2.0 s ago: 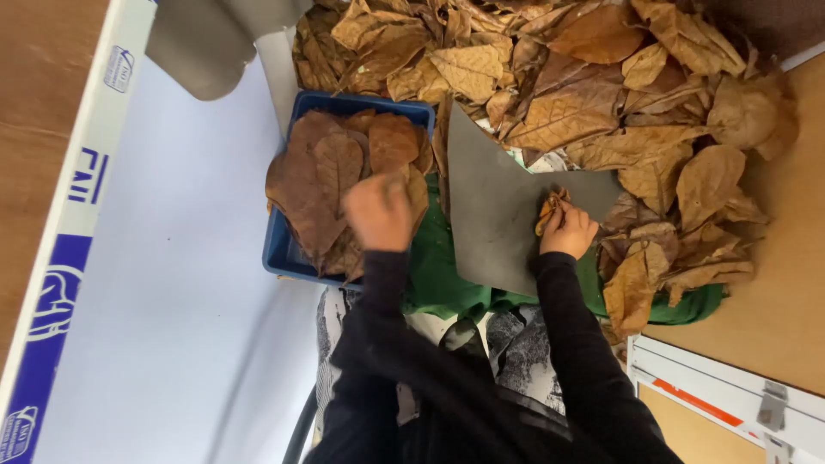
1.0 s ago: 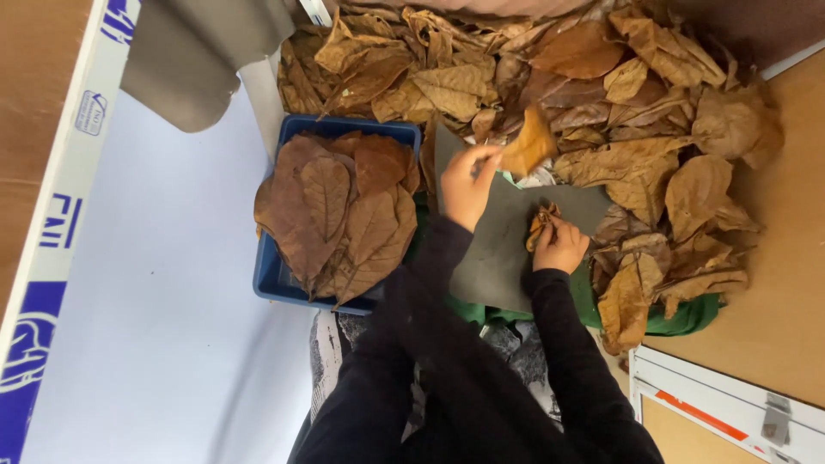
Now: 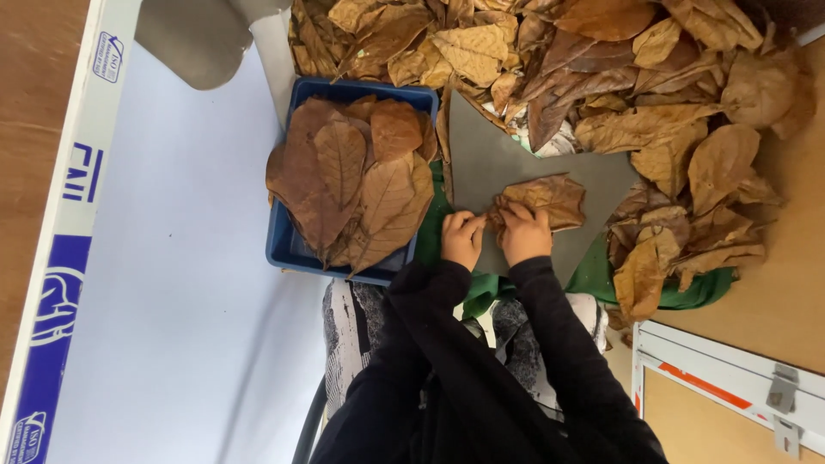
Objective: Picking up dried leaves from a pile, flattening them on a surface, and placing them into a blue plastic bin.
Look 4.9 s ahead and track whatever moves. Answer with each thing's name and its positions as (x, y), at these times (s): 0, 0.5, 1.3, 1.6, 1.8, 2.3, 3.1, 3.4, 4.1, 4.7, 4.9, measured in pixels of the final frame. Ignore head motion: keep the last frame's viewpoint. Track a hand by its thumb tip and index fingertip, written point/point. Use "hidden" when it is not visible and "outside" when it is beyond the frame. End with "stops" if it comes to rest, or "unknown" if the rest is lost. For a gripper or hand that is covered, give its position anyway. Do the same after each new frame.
crumpled wad of dried leaf: (503, 214) (553, 176) (490, 209) (527, 223) (556, 229) (606, 208) (540, 180) (563, 171) (502, 218) (575, 236) (605, 211)
broad tan dried leaf: (544, 202) (531, 206) (545, 202) (539, 202) (536, 205) (539, 205) (523, 207) (529, 203) (543, 201) stops
right hand: (510, 223)/(503, 210) (558, 180)/(554, 168) (495, 216)/(492, 202) (533, 228)/(535, 215) (559, 235)/(564, 223) (614, 207)/(619, 195) (546, 182)/(547, 170) (572, 175)/(570, 166) (508, 219)/(506, 209) (580, 238)/(587, 235) (612, 214)/(616, 203)

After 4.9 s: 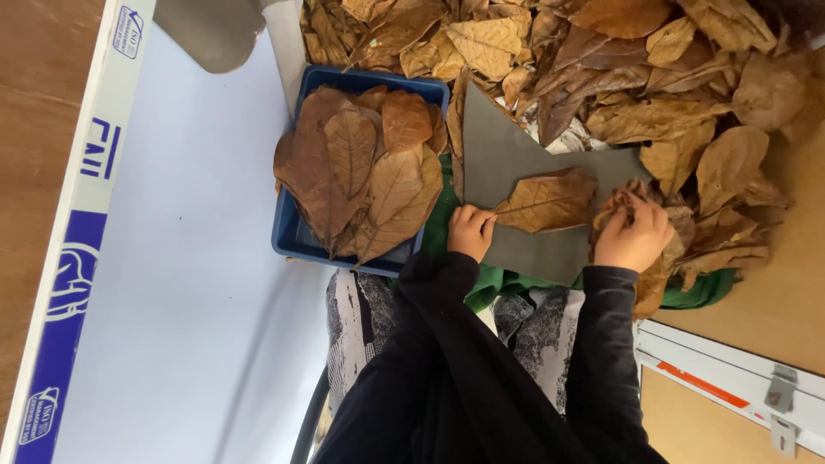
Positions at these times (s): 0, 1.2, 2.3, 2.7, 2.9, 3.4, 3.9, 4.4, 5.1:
crumpled wad of dried leaf: (616, 209) (571, 154) (570, 218) (584, 208) (513, 218) (536, 172) (558, 150) (510, 204) (631, 217)
broad tan dried leaf: (549, 201) (536, 197) (548, 196) (548, 197) (552, 192) (524, 200) (534, 196) (553, 191) (546, 193)
right hand: (623, 212)/(627, 201) (578, 158)/(578, 151) (576, 223)/(579, 214) (593, 206)/(592, 199) (525, 221)/(518, 213) (543, 176)/(539, 163) (566, 151)/(561, 140) (523, 203)/(515, 190) (637, 213)/(646, 203)

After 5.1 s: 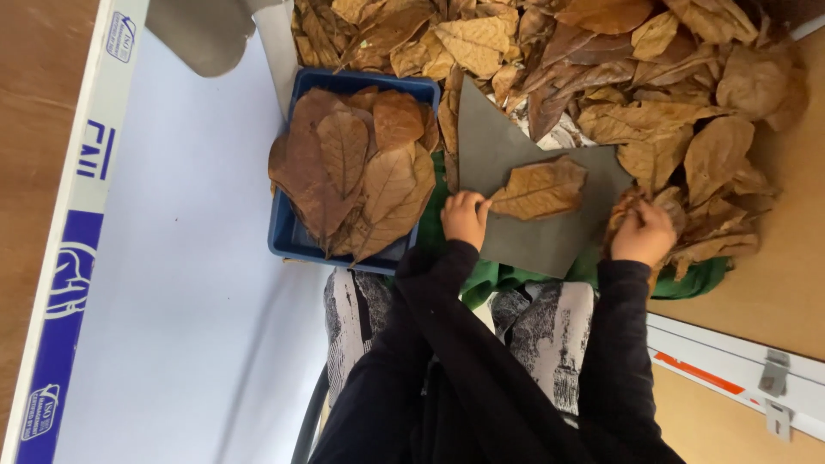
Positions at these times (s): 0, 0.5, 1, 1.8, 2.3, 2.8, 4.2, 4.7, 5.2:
crumpled wad of dried leaf: (625, 213) (638, 222) (489, 195) (562, 162) (530, 216) (579, 195) (564, 163) (501, 213) (572, 194)
left hand: (491, 203)/(482, 202) (495, 228)/(504, 219) (492, 239)/(489, 230) (491, 237)/(500, 222) stops
right hand: (631, 209)/(640, 199) (645, 229)/(651, 212) (494, 192)/(487, 185) (564, 163)/(568, 153) (533, 219)/(529, 208) (585, 195)/(587, 187) (572, 158)/(574, 152) (507, 211)/(502, 204) (578, 195)/(582, 187)

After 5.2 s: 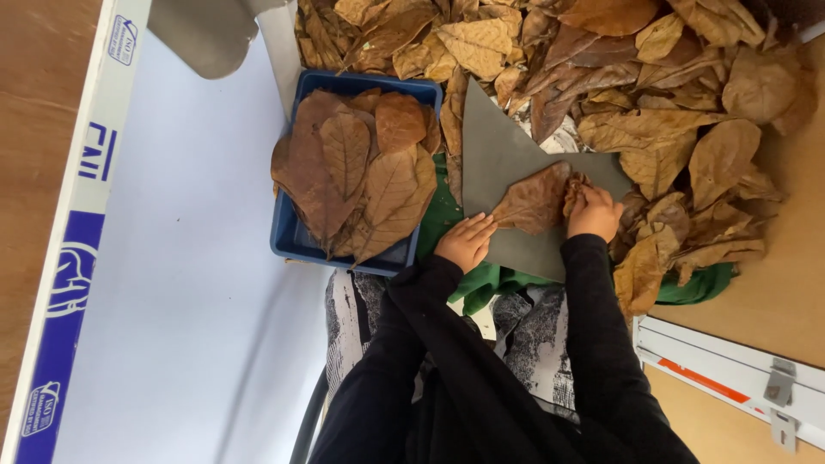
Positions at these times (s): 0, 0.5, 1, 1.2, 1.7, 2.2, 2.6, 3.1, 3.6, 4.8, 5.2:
crumpled wad of dried leaf: (575, 193) (491, 212) (552, 176) (579, 175) (494, 215) (562, 205) (581, 211) (580, 209) (578, 207) (578, 216) (599, 234)
broad tan dried leaf: (538, 200) (551, 194) (527, 203) (537, 201) (548, 192) (536, 198) (536, 200) (355, 94) (355, 142) (349, 154) (349, 154)
oval reddish-brown dried leaf: (608, 14) (608, 14) (608, 14) (608, 14) (608, 14) (608, 14) (608, 14) (608, 14) (608, 14) (624, 3) (593, 116)
left hand: (489, 237)/(500, 222) (487, 239)/(492, 229) (488, 235)/(499, 221) (489, 236)/(501, 221) (489, 238)/(491, 228) (487, 237)/(498, 221) (486, 226)/(496, 216) (331, 179)/(328, 169) (333, 202)/(327, 189) (563, 24)/(562, 22) (519, 153)/(522, 143)
right hand: (581, 195)/(584, 187) (495, 214)/(489, 208) (559, 175)/(559, 164) (585, 175)/(587, 167) (502, 214)/(496, 207) (565, 202)/(569, 195) (587, 209)/(593, 200) (585, 207)/(589, 198) (585, 205)/(588, 197) (583, 220)/(587, 208) (605, 232)/(616, 225)

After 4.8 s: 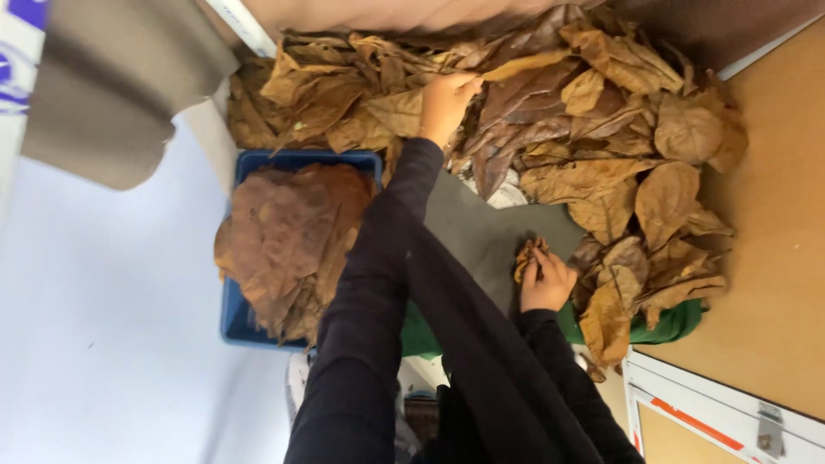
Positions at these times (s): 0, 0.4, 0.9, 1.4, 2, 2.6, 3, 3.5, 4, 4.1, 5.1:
crumpled wad of dried leaf: (528, 259) (552, 275) (482, 288) (451, 249) (466, 251) (502, 255) (502, 252) (473, 247) (510, 238) (485, 253) (523, 255)
oval reddish-brown dried leaf: (526, 64) (506, 184) (475, 266) (461, 245) (464, 249) (463, 259) (471, 266) (458, 271) (472, 267) (465, 266) (477, 263)
left hand: (477, 83)/(477, 79) (449, 218)/(452, 207) (436, 288)/(443, 281) (449, 305)/(437, 276) (447, 304)/(444, 281) (443, 302)/(444, 283) stops
right hand: (534, 262)/(536, 250) (558, 271)/(566, 264) (490, 280)/(489, 272) (456, 238)/(449, 236) (475, 247)/(473, 239) (509, 254)/(509, 248) (511, 249)/(511, 241) (482, 241)/(479, 237) (519, 234)/(519, 228) (498, 251)/(495, 244) (529, 247)/(532, 241)

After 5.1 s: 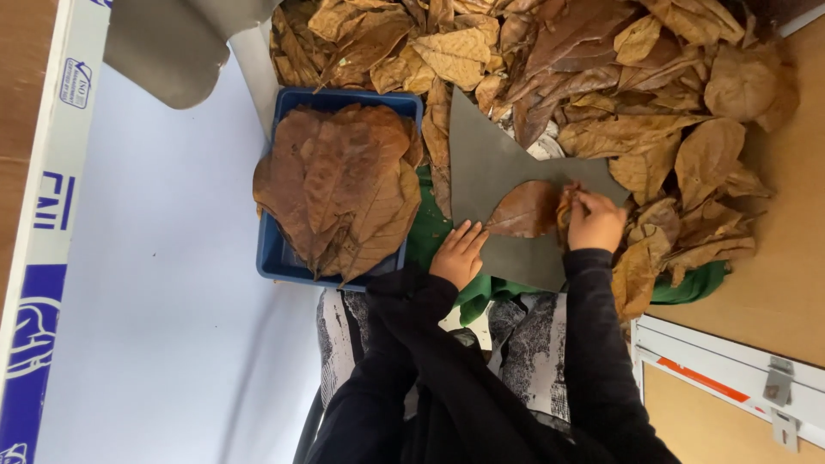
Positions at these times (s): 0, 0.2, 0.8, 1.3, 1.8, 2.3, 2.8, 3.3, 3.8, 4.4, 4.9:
crumpled wad of dried leaf: (567, 210) (510, 229) (542, 186) (497, 216) (568, 210) (615, 235) (528, 233) (498, 199) (540, 171) (526, 221) (558, 196)
oval reddish-brown dried leaf: (526, 209) (531, 205) (518, 211) (534, 201) (525, 209) (534, 202) (527, 193) (530, 188) (517, 199) (530, 201) (525, 204)
left hand: (477, 251)/(491, 230) (479, 251)/(490, 231) (478, 250)/(491, 228) (481, 246)/(486, 229) (484, 233)/(487, 226) (489, 219)/(487, 216) (495, 228)/(481, 222) (490, 235)/(486, 235) stops
right hand: (575, 202)/(578, 196) (523, 222)/(514, 214) (550, 185)/(551, 177) (503, 211)/(497, 205) (574, 207)/(574, 199) (624, 232)/(631, 219) (533, 219)/(533, 210) (506, 190)/(502, 188) (547, 166)/(549, 161) (532, 223)/(531, 212) (566, 194)/(567, 186)

